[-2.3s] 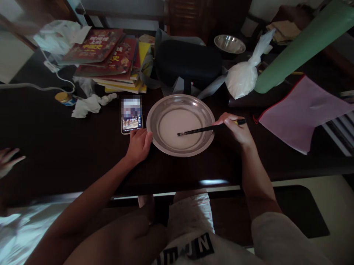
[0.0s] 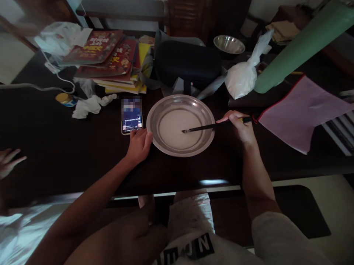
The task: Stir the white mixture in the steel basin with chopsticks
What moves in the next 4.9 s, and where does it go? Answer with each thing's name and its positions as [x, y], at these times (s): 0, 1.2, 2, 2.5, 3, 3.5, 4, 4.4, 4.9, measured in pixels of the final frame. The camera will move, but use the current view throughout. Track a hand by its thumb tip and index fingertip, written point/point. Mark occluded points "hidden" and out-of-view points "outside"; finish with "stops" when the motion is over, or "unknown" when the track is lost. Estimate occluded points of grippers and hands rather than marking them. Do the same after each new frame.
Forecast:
pair of black chopsticks: [217, 125] [209, 126] [215, 124] [210, 128] [213, 123] [215, 127] [209, 126] [210, 124] [217, 125]

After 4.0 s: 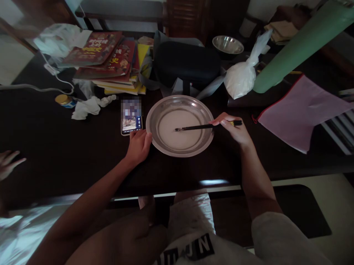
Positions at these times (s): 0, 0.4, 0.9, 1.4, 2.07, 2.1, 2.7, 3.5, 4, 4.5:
pair of black chopsticks: [209, 127] [210, 124] [217, 126] [209, 128] [211, 128] [208, 127] [214, 127] [208, 127] [216, 125] [209, 128]
right hand: [221, 121]/[214, 124] [222, 120]/[215, 123] [227, 116]/[219, 120] [221, 120]/[213, 124] [222, 119]/[215, 123] [221, 121]/[213, 124] [225, 118]/[217, 122] [221, 121]/[213, 124] [226, 116]/[218, 121] [222, 121]/[214, 124]

